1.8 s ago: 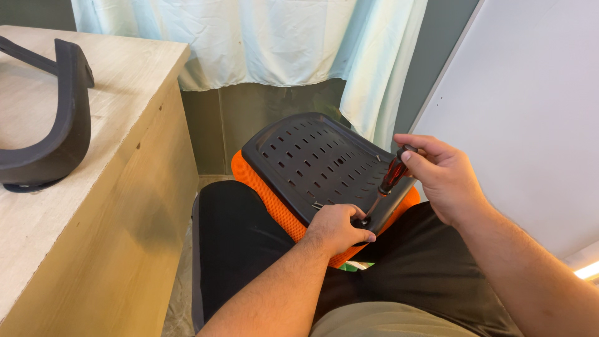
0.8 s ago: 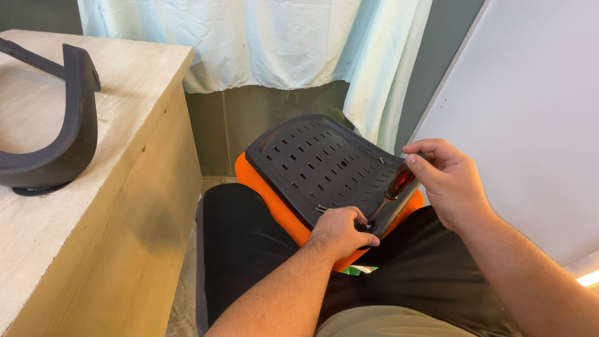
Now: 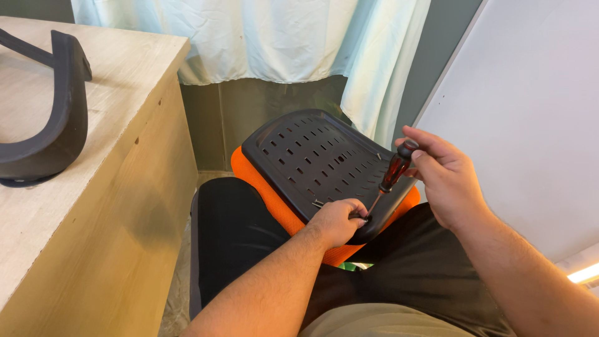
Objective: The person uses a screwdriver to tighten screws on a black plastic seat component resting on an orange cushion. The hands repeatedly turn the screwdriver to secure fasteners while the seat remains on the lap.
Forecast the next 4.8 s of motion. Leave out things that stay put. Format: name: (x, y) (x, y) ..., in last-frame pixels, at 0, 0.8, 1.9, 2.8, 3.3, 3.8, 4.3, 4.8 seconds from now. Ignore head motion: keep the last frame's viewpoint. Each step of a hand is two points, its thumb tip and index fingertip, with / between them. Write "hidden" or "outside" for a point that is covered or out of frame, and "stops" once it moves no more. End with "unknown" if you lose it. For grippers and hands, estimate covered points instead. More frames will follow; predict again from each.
right hand: (417, 153)/(405, 134) (417, 153)/(405, 138) (412, 157)/(400, 139) (403, 157)/(393, 142) (403, 155)/(394, 136) (405, 153)/(395, 135) (400, 154)/(391, 145) (407, 152)/(392, 137)

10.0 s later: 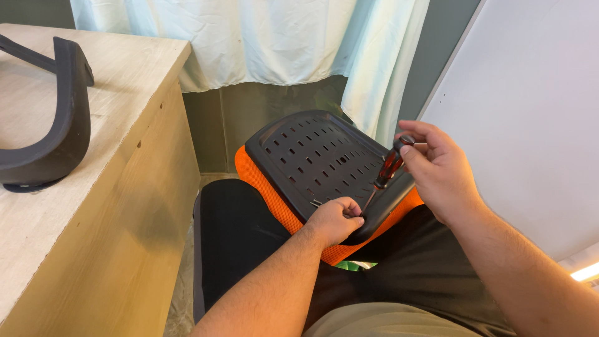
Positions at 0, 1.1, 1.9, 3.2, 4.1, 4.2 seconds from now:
small metal screw: (361, 214) (361, 214) (360, 212) (360, 211) (354, 208) (351, 204)
left hand: (362, 221)/(359, 217) (361, 220)/(362, 216) (361, 221)/(356, 217) (362, 219)/(356, 215) (360, 212)/(350, 215) (355, 210)/(349, 210)
right hand: (404, 147)/(398, 128) (406, 149)/(394, 130) (405, 149)/(393, 126) (399, 149)/(393, 125) (396, 157)/(396, 128) (402, 154)/(403, 127)

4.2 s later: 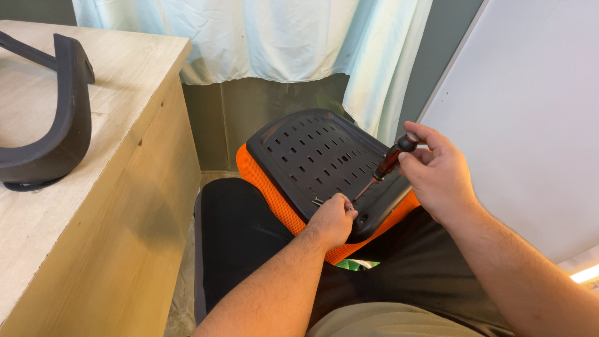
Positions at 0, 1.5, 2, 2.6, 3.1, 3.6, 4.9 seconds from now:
red and black screwdriver: (387, 165) (370, 193) (372, 193) (374, 193) (375, 194) (373, 196) (364, 198)
left hand: (356, 210)/(349, 210) (320, 216)/(322, 213) (323, 215)/(322, 210) (322, 216)/(327, 205) (326, 228)/(334, 213) (328, 226)/(331, 223) (357, 213)/(348, 206)
right hand: (403, 154)/(405, 128) (382, 190)/(384, 177) (384, 189)/(385, 176) (388, 190)/(389, 176) (388, 188)/(391, 176) (387, 191)/(389, 180) (372, 203)/(376, 187)

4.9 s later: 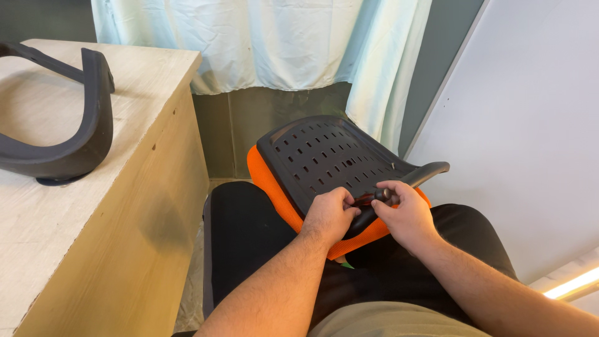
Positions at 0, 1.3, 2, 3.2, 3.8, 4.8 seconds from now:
red and black screwdriver: (367, 198) (375, 187) (376, 191) (379, 187) (353, 184) (360, 192)
left hand: (360, 212)/(351, 206) (365, 218)/(370, 197) (344, 219)/(350, 201) (330, 188)/(324, 192) (311, 171)/(287, 167) (322, 175)/(312, 166)
right hand: (375, 203)/(379, 188) (380, 188)/(383, 178) (387, 199)/(392, 189) (390, 195)/(399, 185) (364, 195)/(371, 187) (372, 195)/(374, 186)

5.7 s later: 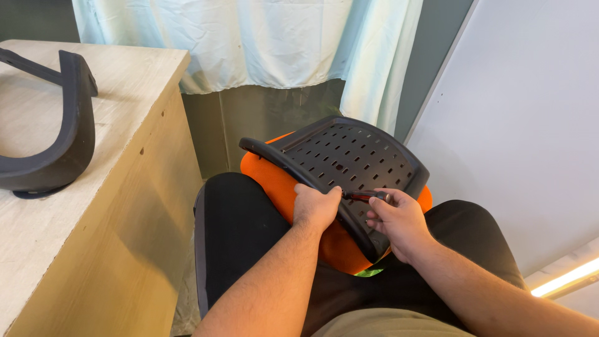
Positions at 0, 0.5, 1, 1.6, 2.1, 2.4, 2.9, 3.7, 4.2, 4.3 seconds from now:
red and black screwdriver: (361, 196) (360, 196) (370, 195) (375, 191) (368, 192) (354, 185) (351, 181) (361, 185) (363, 190) (363, 190)
small metal screw: hidden (363, 218) (363, 218) (360, 218) (359, 218) (358, 218) (353, 230) (360, 218) hidden hidden
left hand: (338, 191)/(309, 192) (323, 179)/(300, 183) (347, 203)/(356, 184) (362, 210)/(378, 170) (355, 202)/(361, 173) (353, 193)/(352, 181) (351, 192)/(349, 181) (360, 196)/(358, 187) stops
right hand: (373, 199)/(371, 194) (374, 200)/(371, 194) (374, 197)/(375, 185) (367, 193)/(369, 183) (365, 206)/(362, 185) (367, 218)/(364, 213) (359, 233)/(349, 227) (362, 233)/(356, 235) (364, 233)/(358, 231) (361, 228)/(369, 237)

